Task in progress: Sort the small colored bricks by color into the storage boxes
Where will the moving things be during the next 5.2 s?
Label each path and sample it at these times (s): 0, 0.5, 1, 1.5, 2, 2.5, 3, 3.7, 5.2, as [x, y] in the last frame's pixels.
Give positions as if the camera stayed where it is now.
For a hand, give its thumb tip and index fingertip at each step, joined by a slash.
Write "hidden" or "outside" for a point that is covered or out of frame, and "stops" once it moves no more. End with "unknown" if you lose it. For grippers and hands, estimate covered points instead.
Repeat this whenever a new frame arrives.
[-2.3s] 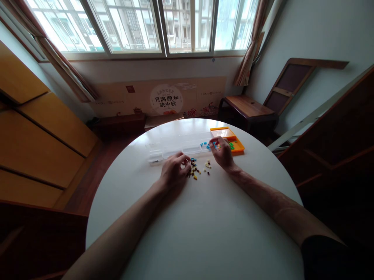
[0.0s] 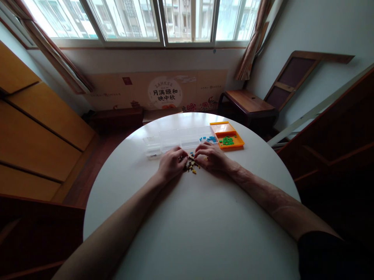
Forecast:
small blue brick: hidden [195, 158] [197, 150] hidden hidden hidden hidden hidden hidden
small blue brick: hidden hidden hidden [197, 157] [197, 157] [207, 140] hidden hidden hidden
small blue brick: hidden hidden [192, 154] [192, 154] [192, 154] [192, 154] [192, 154] [192, 154] [201, 140]
right hand: [195, 159]/[195, 160] [195, 160]/[195, 160] [198, 149]/[199, 151] [197, 155]/[197, 156] [198, 157]/[197, 158] [208, 139]/[207, 140] [195, 157]/[196, 155] [207, 139]/[207, 139] [204, 142]/[203, 144]

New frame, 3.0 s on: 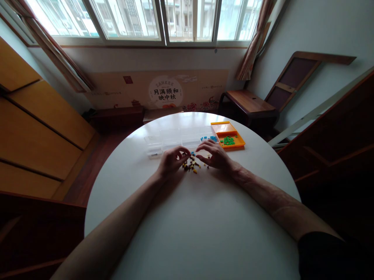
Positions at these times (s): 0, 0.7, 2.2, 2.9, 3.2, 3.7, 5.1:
small blue brick: [193, 153] [193, 153] [203, 140] hidden hidden hidden hidden
right hand: [197, 156]/[197, 154] [209, 138]/[208, 138] [205, 142]/[204, 144] [206, 144]/[204, 144] [197, 156]/[197, 157] [196, 157]/[196, 158] [210, 158]/[209, 159]

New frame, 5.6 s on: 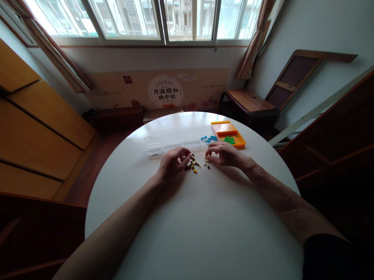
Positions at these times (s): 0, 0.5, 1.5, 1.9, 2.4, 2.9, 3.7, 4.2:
small brown brick: hidden hidden [186, 153] [185, 151] [191, 154] [194, 140] stops
left hand: [190, 157]/[189, 157] [193, 159]/[192, 158] [186, 153]/[186, 155] [184, 152]/[184, 151] [192, 156]/[192, 157] [184, 155]/[185, 156] [189, 160]/[188, 161] [187, 159]/[187, 160]
right hand: [208, 157]/[208, 159] [201, 155]/[200, 156] [197, 158]/[199, 158] [197, 157]/[196, 157] [195, 157]/[193, 157] [195, 140]/[194, 140] [193, 160]/[196, 160] [197, 137]/[196, 139]

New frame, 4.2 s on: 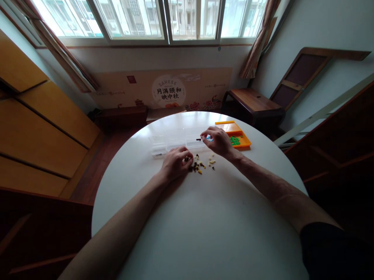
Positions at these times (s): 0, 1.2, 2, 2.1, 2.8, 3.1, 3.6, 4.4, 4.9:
small brown brick: hidden [193, 156] [199, 144] [201, 142] hidden hidden hidden hidden hidden
right hand: [203, 137]/[202, 138] [196, 157]/[196, 156] [201, 146]/[200, 147] [203, 144]/[201, 144] [200, 155]/[195, 153] [199, 156]/[196, 156] [202, 148]/[201, 150] [201, 155]/[198, 156] [200, 156]/[198, 158]

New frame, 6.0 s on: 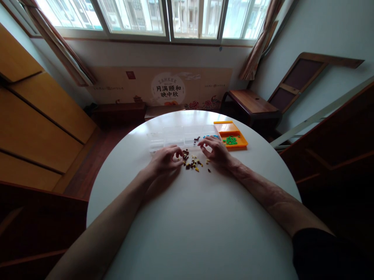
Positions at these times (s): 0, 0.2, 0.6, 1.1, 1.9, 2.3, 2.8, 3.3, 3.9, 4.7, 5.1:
small brown brick: hidden hidden [186, 155] [191, 152] [202, 140] hidden hidden hidden hidden hidden hidden
small brown brick: hidden hidden hidden hidden hidden hidden [190, 153] [192, 153] [199, 139] hidden hidden
left hand: [181, 160]/[182, 158] [183, 160]/[183, 159] [185, 158]/[185, 158] [189, 154]/[188, 154] [183, 155]/[185, 152] [181, 154]/[180, 156] [189, 153]/[188, 154] [190, 154]/[190, 155] [182, 155]/[181, 152] [186, 153]/[185, 154] [189, 154]/[188, 155]
right hand: [202, 147]/[199, 148] [202, 148]/[199, 149] [201, 149]/[199, 151] [193, 154]/[194, 154] [204, 140]/[203, 142] [203, 141]/[203, 144] [193, 156]/[194, 154] [194, 154]/[193, 155] [201, 142]/[200, 139] [195, 154]/[194, 152] [194, 154]/[193, 155]

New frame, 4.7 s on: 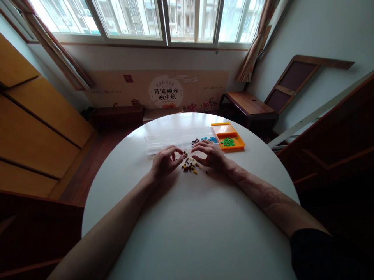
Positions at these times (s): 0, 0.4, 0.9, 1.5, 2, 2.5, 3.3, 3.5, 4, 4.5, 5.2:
small brown brick: [184, 152] [188, 156] [196, 142] hidden hidden hidden hidden hidden hidden hidden hidden
small brown brick: hidden hidden hidden [185, 151] [189, 155] [198, 140] hidden hidden hidden hidden hidden
small brown brick: hidden hidden hidden hidden hidden hidden hidden [182, 159] [186, 155] [188, 154] [195, 141]
left hand: [184, 156]/[182, 157] [187, 157]/[186, 158] [181, 154]/[183, 152] [183, 153]/[183, 154] [187, 156]/[186, 158] [176, 162]/[180, 157] [185, 162]/[182, 163] [183, 163]/[182, 162] [186, 157]/[185, 157] [187, 157]/[187, 157] [182, 157]/[182, 157]
right hand: [192, 157]/[192, 155] [191, 157]/[190, 158] [199, 145]/[197, 144] [191, 157]/[191, 154] [190, 158]/[190, 156] [200, 142]/[199, 140] [198, 146]/[197, 146] [198, 146]/[196, 147] [191, 156]/[190, 155] [190, 157]/[190, 157] [199, 145]/[197, 145]

